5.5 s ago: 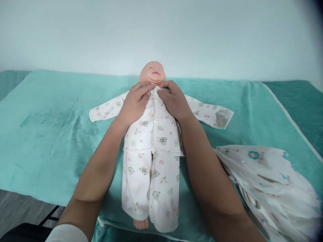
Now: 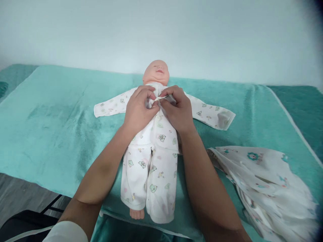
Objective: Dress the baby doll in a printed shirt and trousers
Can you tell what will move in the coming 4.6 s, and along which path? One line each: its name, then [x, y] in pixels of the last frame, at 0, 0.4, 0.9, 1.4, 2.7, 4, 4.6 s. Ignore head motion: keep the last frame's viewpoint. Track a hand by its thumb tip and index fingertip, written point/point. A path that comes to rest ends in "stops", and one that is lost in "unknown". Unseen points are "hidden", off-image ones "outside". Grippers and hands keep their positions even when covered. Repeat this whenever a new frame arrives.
printed baby shirt: [155, 119] [155, 119] [154, 120] [154, 120] [172, 122] [184, 106] [132, 120]
left hand: [153, 103]/[153, 102] [154, 102]/[155, 101] [155, 108]/[159, 108] [157, 119]/[157, 119] [110, 101]/[115, 101] [119, 99]/[124, 91] [113, 100]/[119, 93]
right hand: [163, 101]/[162, 100] [162, 101]/[163, 96] [166, 95]/[163, 99] [158, 118]/[162, 116] [178, 105]/[178, 98] [133, 101]/[131, 96] [128, 104]/[128, 98]

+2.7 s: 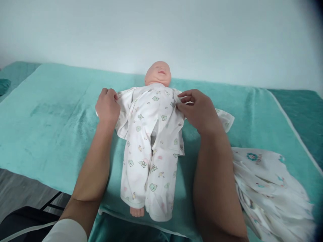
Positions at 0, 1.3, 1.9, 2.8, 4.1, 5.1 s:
baby doll: [154, 122] [150, 128] [154, 126] [157, 122] [160, 116] [149, 119]
printed baby shirt: [173, 122] [182, 106] [127, 119] [130, 118] [186, 129] [182, 123]
left hand: [112, 100]/[117, 100] [120, 98]/[126, 91] [115, 99]/[121, 93] [111, 99]/[112, 84] [191, 107]/[187, 109] [173, 89]/[180, 89]
right hand: [179, 106]/[179, 99] [135, 101]/[132, 96] [130, 104]/[129, 98] [134, 96]/[135, 92] [195, 106]/[193, 97] [208, 107]/[200, 101]

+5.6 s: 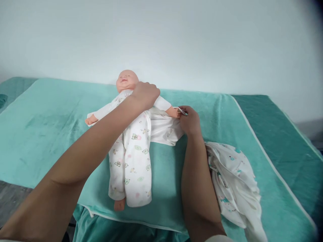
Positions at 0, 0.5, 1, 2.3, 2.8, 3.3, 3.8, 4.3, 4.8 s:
printed baby trousers: [130, 155] [130, 155] [131, 151] [131, 163] [130, 166] [129, 169] [127, 177] [128, 178] outside
left hand: [149, 102]/[153, 101] [153, 106]/[159, 103] [132, 104]/[131, 101] [119, 143]/[115, 136] [117, 142]/[115, 137] [115, 150]/[109, 151] [115, 166]/[111, 165] [124, 196]/[121, 170] outside/[94, 234]
right hand: [181, 117]/[176, 110] [186, 113]/[189, 103] [152, 112]/[151, 104] [145, 148]/[148, 139] [144, 146]/[148, 143] [145, 157]/[151, 158] [139, 174]/[147, 173] [130, 194]/[141, 176] outside

